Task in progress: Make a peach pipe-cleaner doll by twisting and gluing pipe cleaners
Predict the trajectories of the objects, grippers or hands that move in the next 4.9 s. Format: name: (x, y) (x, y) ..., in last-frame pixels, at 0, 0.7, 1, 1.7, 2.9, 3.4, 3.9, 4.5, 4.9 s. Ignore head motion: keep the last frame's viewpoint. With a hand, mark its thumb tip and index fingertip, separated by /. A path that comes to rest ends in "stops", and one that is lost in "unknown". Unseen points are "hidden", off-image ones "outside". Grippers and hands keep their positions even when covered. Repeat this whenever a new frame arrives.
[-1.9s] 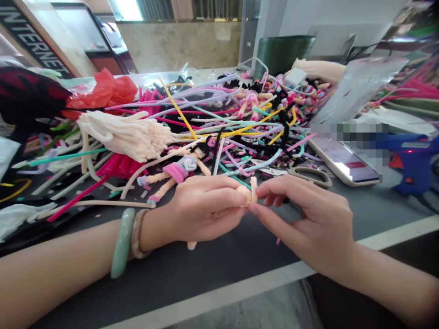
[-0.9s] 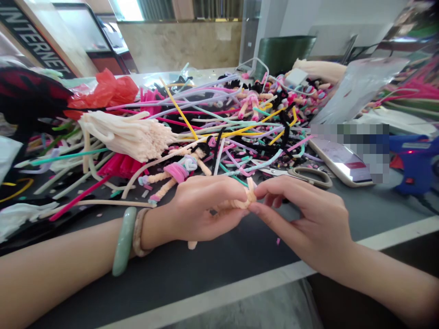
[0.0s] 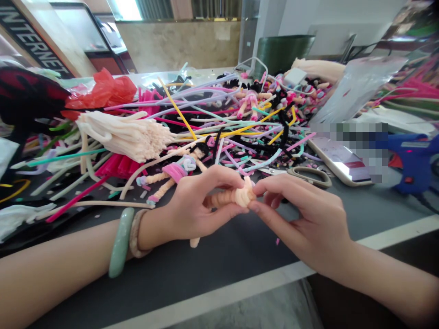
left hand: (240, 210)/(244, 189) (244, 210)/(255, 174) (246, 210)/(254, 176) (243, 210)/(245, 191) (240, 207)/(252, 201) (242, 205)/(251, 197) (241, 206)/(249, 195) (240, 205)/(245, 189) (243, 207)/(243, 191)

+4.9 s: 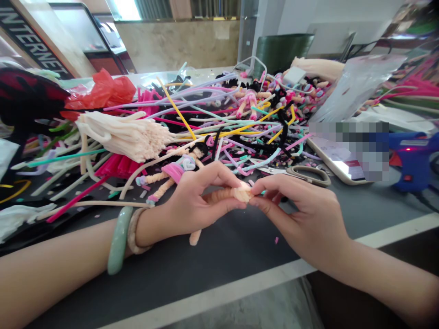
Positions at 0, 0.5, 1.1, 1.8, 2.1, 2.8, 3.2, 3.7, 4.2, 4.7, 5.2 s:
left hand: (242, 206)/(241, 190) (241, 205)/(247, 199) (241, 205)/(249, 204) (240, 206)/(251, 207) (240, 207)/(252, 205) (242, 206)/(255, 205) (240, 206)/(251, 201) (241, 205)/(248, 194) (242, 208)/(251, 200) stops
right hand: (256, 197)/(253, 197) (255, 197)/(253, 198) (254, 197)/(253, 199) (256, 199)/(253, 200) (256, 200)/(252, 200) (252, 201)/(251, 201) (251, 200)/(253, 201) (250, 200)/(252, 201) (254, 198)/(253, 204) (258, 196)/(255, 203) (270, 189)/(268, 202)

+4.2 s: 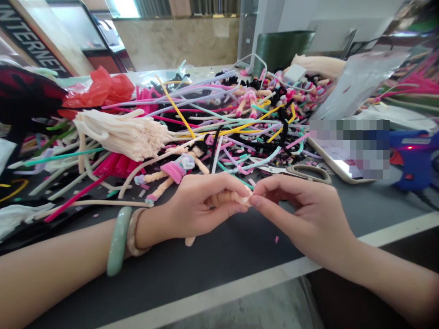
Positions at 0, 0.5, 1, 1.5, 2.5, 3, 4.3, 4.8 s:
right hand: (254, 197)/(253, 203) (258, 194)/(256, 202) (270, 188)/(268, 201) (272, 190)/(272, 212) (272, 200)/(263, 203) (286, 189)/(289, 218) (260, 208)/(270, 213) (251, 231)/(259, 241)

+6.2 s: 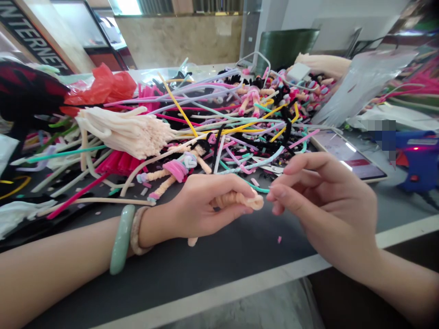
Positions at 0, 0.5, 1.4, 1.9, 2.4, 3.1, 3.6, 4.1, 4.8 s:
right hand: (275, 190)/(288, 177) (266, 194)/(267, 184) (254, 194)/(258, 202) (257, 197)/(260, 202) (251, 212)/(256, 203) (249, 215)/(249, 197) (248, 213)/(253, 199) (250, 211)/(260, 200) (260, 210)/(254, 205)

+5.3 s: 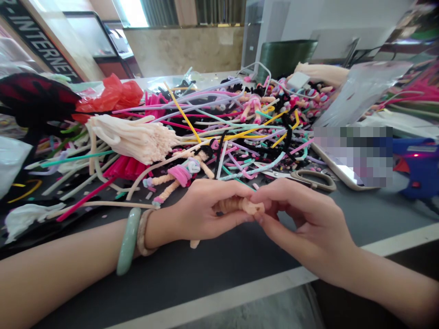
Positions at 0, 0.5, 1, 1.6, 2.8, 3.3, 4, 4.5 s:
peach twisted pipe-cleaner doll body: (235, 204) (235, 205) (235, 206) (237, 208) (239, 213) stops
left hand: (252, 216)/(257, 203) (251, 216)/(257, 205) (251, 217)/(257, 207) (253, 221)/(255, 205) (254, 222)/(254, 211) (254, 224)/(254, 211) (255, 224)/(254, 216) (250, 222)/(251, 217)
right hand: (262, 213)/(252, 207) (262, 213)/(248, 213) (263, 216)/(256, 217) (259, 207)/(259, 211) (252, 212)/(259, 214) (250, 208)/(273, 223) (246, 219)/(265, 235) (246, 229)/(263, 236)

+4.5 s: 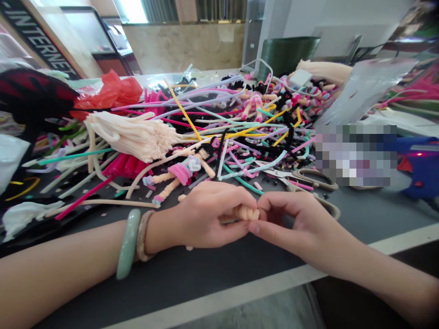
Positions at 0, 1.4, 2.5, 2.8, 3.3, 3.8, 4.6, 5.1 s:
left hand: (252, 221)/(253, 216) (256, 222)/(254, 212) (254, 226)/(255, 218) (255, 227)/(256, 217) (256, 230)/(256, 219) (257, 228)/(260, 212) (256, 230)/(258, 212) (259, 227)/(255, 205)
right hand: (247, 228)/(265, 236) (264, 215)/(264, 228) (257, 224)/(258, 227) (261, 219)/(263, 229) (266, 216)/(262, 227) (264, 214)/(264, 222) (268, 215)/(264, 221) (272, 206)/(264, 217)

